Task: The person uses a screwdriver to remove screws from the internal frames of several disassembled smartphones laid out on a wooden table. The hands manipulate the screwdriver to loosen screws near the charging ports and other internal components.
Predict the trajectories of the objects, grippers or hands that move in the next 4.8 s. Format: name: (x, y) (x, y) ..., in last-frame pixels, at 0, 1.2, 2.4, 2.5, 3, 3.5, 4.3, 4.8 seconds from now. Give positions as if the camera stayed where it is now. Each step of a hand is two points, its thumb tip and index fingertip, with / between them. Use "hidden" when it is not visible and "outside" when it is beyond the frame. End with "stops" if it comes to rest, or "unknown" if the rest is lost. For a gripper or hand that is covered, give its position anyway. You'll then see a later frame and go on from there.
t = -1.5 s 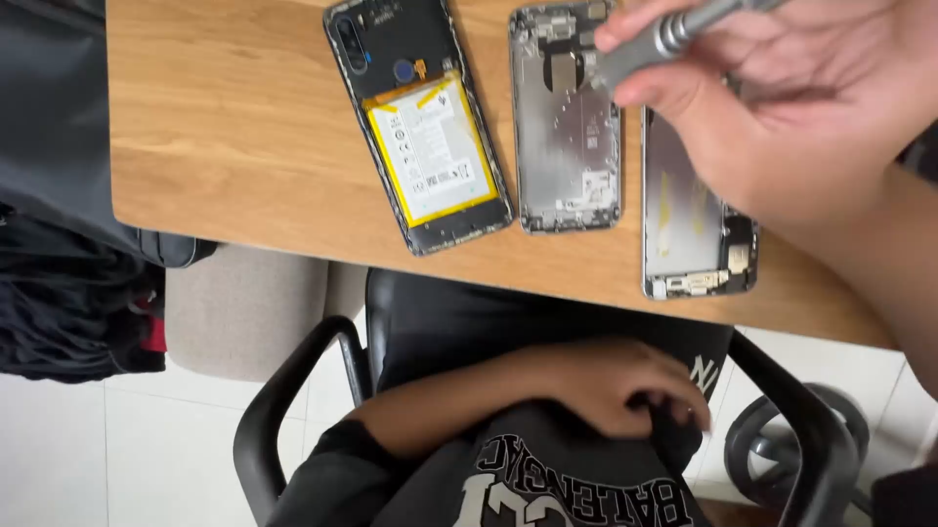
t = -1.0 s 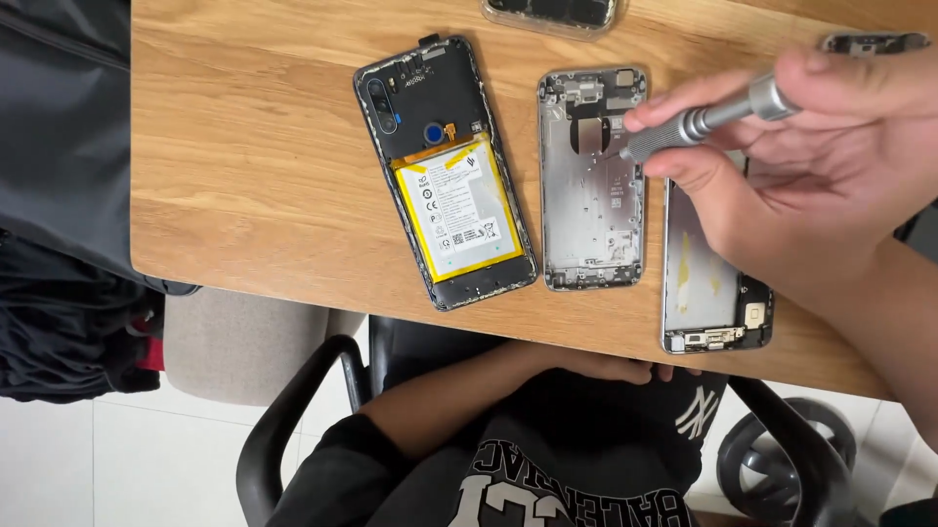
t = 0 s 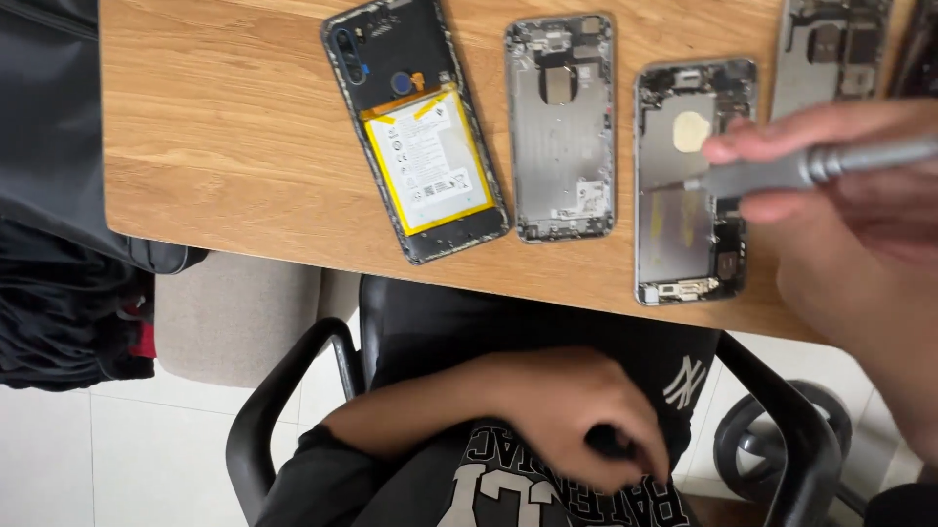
silver precision screwdriver: (813, 167) (888, 353) (871, 355) (869, 355) (875, 354) (847, 342) (857, 338) (847, 339)
left hand: (632, 473)/(663, 482) (754, 300)/(741, 295) (731, 274)/(730, 309) (735, 277)/(732, 308) (704, 318)/(716, 307) (637, 341)/(673, 309) stops
right hand: (800, 230)/(740, 157) (871, 358)/(888, 336) (845, 355)/(840, 334) (840, 354)/(839, 335) (831, 350)/(860, 324) (823, 346)/(801, 309) (821, 330)/(814, 306) (805, 339)/(811, 309)

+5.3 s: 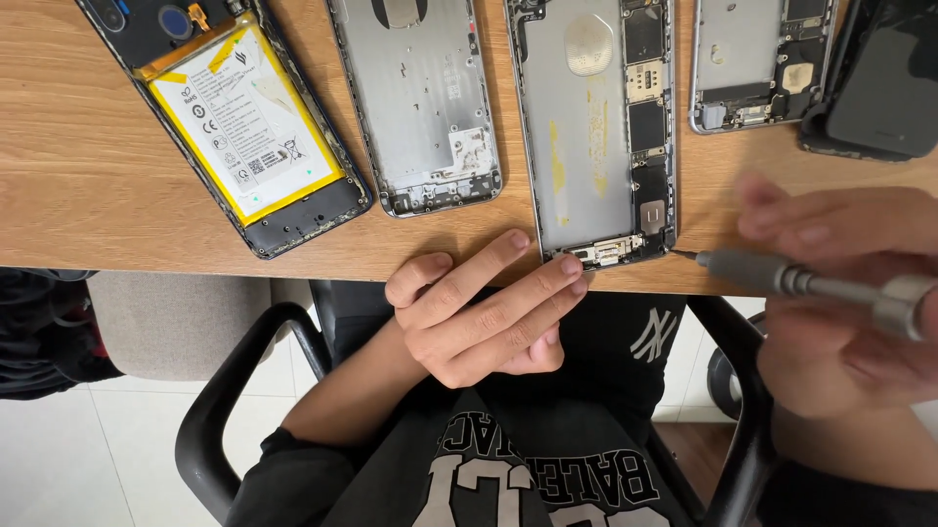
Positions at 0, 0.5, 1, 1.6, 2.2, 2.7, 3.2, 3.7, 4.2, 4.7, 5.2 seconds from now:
silver precision screwdriver: (797, 280) (772, 301) (787, 293) (795, 284) (795, 288) (793, 266) (786, 271) (786, 271) (800, 277) (822, 273) (823, 271)
left hand: (534, 326)/(586, 281) (538, 329)/(586, 280) (540, 327)/(587, 282) (536, 321)/(588, 281) (549, 330)/(596, 280) (580, 292)/(627, 244) (586, 296)/(630, 253) (595, 291)/(639, 234) (582, 295)/(640, 232) (584, 287)/(634, 238) (584, 288)/(601, 258)
right hand: (797, 312)/(864, 281) (788, 389)/(814, 293) (782, 324)/(801, 274) (727, 313)/(820, 239) (730, 219)/(738, 226) (826, 287)/(755, 244) (735, 328)/(790, 218) (777, 261)/(750, 243) (782, 241)/(769, 254) (820, 257)/(826, 243) (824, 249)/(819, 248)

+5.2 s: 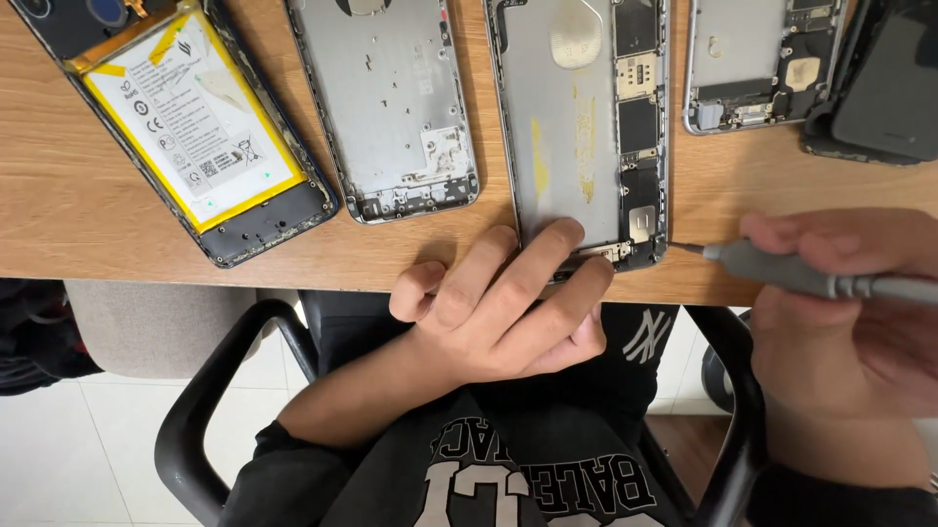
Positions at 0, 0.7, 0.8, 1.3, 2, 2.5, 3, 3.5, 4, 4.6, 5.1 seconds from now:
silver precision screwdriver: (824, 281) (790, 335) (789, 337) (790, 337) (786, 334) (777, 334) (756, 317) (761, 317) (778, 302) (775, 295) (776, 307)
left hand: (572, 301)/(590, 268) (581, 315)/(552, 306) (576, 312)/(550, 307) (568, 307)/(552, 302) (565, 303)/(553, 302) (559, 308)/(596, 258) stops
right hand: (825, 259)/(821, 257) (765, 338)/(779, 302) (817, 362)/(787, 313) (792, 357)/(787, 304) (818, 352)/(778, 308) (732, 328)/(762, 295) (715, 359)/(768, 283) (702, 376)/(718, 268) (740, 336)/(744, 264) (753, 263)/(750, 267) (740, 296)/(753, 277)

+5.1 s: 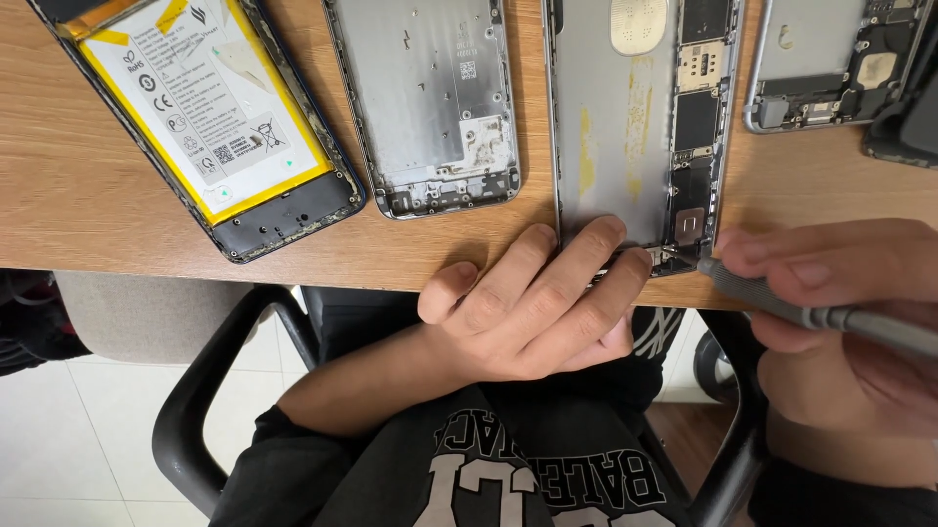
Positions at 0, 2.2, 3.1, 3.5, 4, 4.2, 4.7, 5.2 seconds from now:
silver precision screwdriver: (815, 315) (904, 38) (541, 6) (570, 6) (889, 277) (794, 435) (750, 437) (793, 429)
right hand: (775, 302)/(792, 283) (764, 118)/(774, 37) (501, 53)/outside (519, 79)/outside (802, 267)/(841, 201) (726, 417)/(783, 397) (688, 453)/(751, 418) (736, 423)/(787, 363)

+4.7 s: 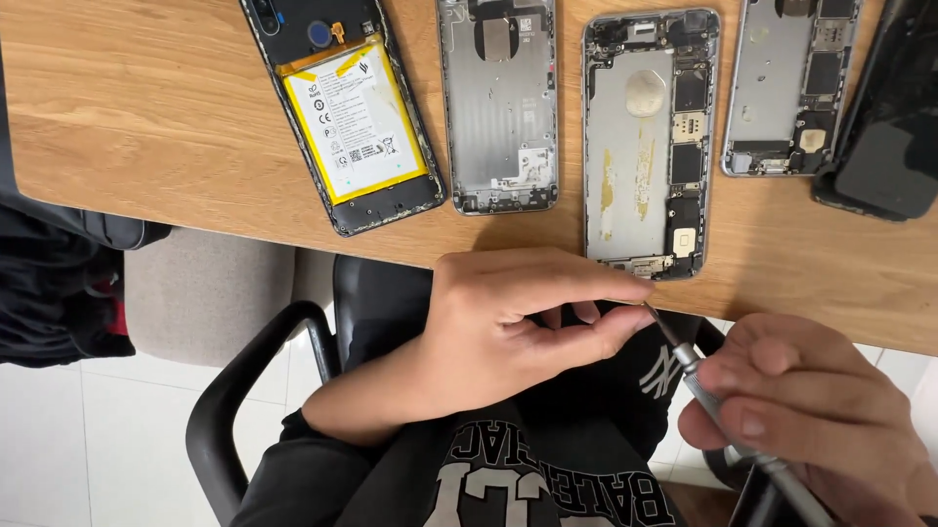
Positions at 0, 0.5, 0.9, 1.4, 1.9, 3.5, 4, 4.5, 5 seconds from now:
silver precision screwdriver: (740, 422) (783, 436) (775, 433) (787, 427) (791, 423) (831, 270) (808, 264) (811, 277) (801, 280)
left hand: (646, 324)/(643, 290) (640, 322)/(642, 292) (636, 323)/(644, 296) (630, 322)/(647, 302) (636, 326)/(642, 302) (620, 398)/(643, 370) (626, 386)/(654, 350) stops
right hand: (688, 445)/(739, 398) (734, 437)/(773, 371) (739, 450)/(748, 352) (718, 402)/(772, 380) (719, 414)/(766, 368) (737, 242)/(769, 272) (838, 249)/(745, 234) (762, 258)/(749, 248) (907, 312)/(827, 218)

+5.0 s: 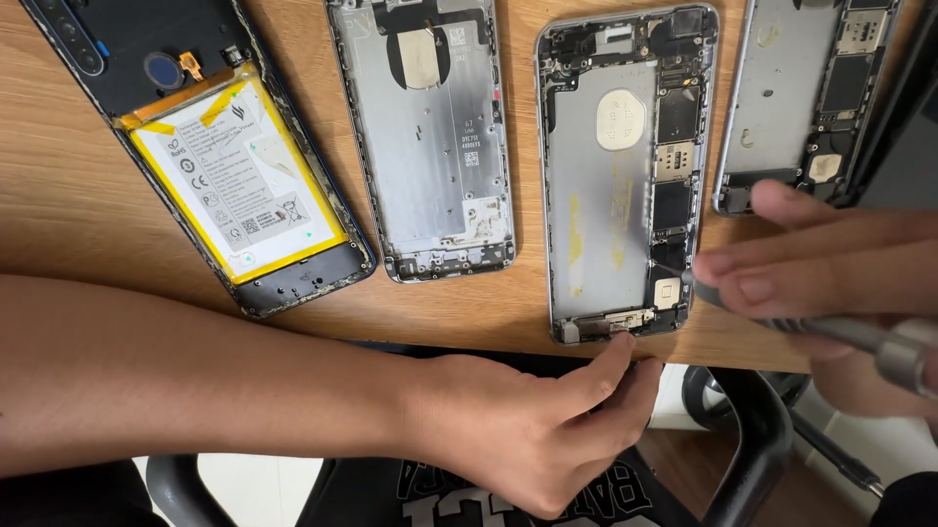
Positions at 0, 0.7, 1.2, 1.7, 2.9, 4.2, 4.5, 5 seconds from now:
silver precision screwdriver: (799, 322) (797, 326) (768, 315) (776, 332) (579, 124) (937, 57) (915, 130) (872, 149)
left hand: (598, 432)/(627, 388) (610, 431)/(622, 382) (606, 426)/(615, 377) (605, 425)/(600, 380) (605, 423)/(625, 375) (695, 468)/(725, 477) (707, 369)/(733, 309) (707, 369)/(723, 315)
right hand: (924, 376)/(833, 247) (862, 360)/(730, 310) (802, 380)/(770, 283) (902, 382)/(731, 296) (514, 165)/(529, 159) outside/(856, 42) (914, 180)/(834, 139) (856, 217)/(777, 158)

